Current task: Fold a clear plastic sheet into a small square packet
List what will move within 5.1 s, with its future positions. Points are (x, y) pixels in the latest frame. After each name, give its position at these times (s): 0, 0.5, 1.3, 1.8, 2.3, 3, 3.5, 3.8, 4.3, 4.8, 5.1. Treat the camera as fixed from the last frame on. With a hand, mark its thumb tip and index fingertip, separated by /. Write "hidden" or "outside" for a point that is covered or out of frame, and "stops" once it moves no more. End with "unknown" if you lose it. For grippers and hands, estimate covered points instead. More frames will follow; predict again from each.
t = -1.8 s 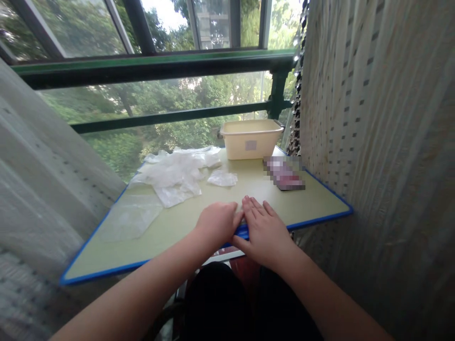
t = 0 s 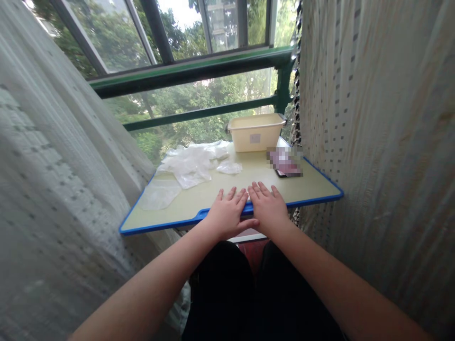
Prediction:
folded clear plastic sheet: (248, 197) (247, 196) (249, 202) (250, 196) (253, 189) (268, 211) (271, 224) (270, 227) (270, 230) (278, 247) (278, 254)
left hand: (258, 221)/(248, 193) (249, 216)/(243, 196) (247, 213)/(248, 202) (247, 200)/(246, 196) (252, 189)/(246, 198) (274, 214)/(267, 223) (266, 213)/(266, 220) (261, 225)/(259, 229) (263, 229)/(259, 230) (272, 253)/(270, 249) (275, 256)/(271, 256)
right hand: (248, 214)/(249, 187) (252, 222)/(256, 188) (253, 215)/(251, 199) (256, 197)/(249, 193) (257, 188)/(254, 185) (276, 210)/(268, 209) (284, 222)/(278, 229) (280, 226)/(272, 225) (282, 234)/(268, 221) (283, 247)/(270, 236) (286, 259)/(272, 245)

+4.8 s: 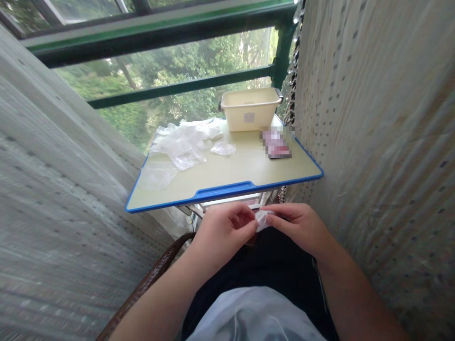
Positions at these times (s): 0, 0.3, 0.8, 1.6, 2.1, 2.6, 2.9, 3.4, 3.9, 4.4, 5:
folded clear plastic sheet: (262, 220) (262, 224) (263, 227) (270, 228) (270, 233) (264, 229) (262, 229) (254, 235) (250, 238) (255, 265) (262, 261)
left hand: (257, 224)/(256, 221) (259, 226)/(257, 225) (254, 229)/(254, 230) (269, 230)/(266, 229) (267, 236)/(271, 237) (261, 240)/(264, 229) (253, 236)/(260, 223) (248, 233)/(248, 235) (243, 239)/(244, 244) (255, 261)/(264, 248) (252, 262)/(260, 255)
right hand: (266, 219)/(257, 211) (268, 227)/(258, 218) (269, 228)/(261, 219) (272, 237)/(265, 220) (269, 232)/(267, 229) (266, 230)/(260, 223) (264, 232)/(257, 222) (255, 232)/(247, 229) (255, 240)/(251, 244) (259, 257)/(264, 266) (262, 262)/(254, 250)

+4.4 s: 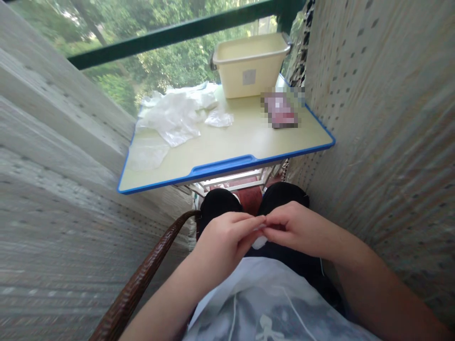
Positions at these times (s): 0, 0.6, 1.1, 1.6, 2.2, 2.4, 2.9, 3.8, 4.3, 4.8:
folded clear plastic sheet: (259, 239) (266, 234) (263, 242) (266, 242) (268, 248) (270, 252) (270, 260) (268, 264) (267, 270) (262, 287)
left hand: (259, 235)/(269, 222) (257, 236)/(264, 229) (255, 237)/(257, 236) (258, 254)/(262, 241) (258, 259)/(264, 246) (258, 263)/(267, 249) (256, 273)/(269, 257) (259, 268)/(254, 251) (262, 261)/(254, 258) (248, 290)/(239, 278)
right hand: (263, 231)/(269, 239) (266, 235)/(257, 224) (266, 244)/(257, 233) (269, 250)/(260, 237) (270, 257)/(261, 243) (272, 260)/(261, 246) (275, 270)/(264, 255) (273, 271)/(263, 255) (267, 262)/(259, 257) (275, 296)/(274, 305)

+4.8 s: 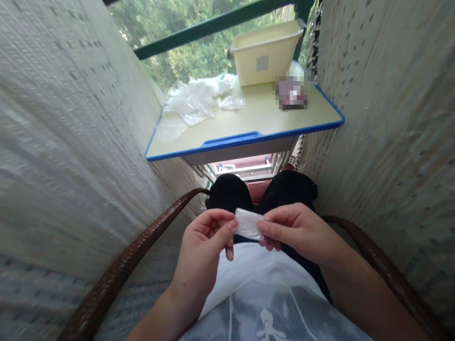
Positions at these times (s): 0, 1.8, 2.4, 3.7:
folded clear plastic sheet: (249, 224) hidden (248, 53) hidden

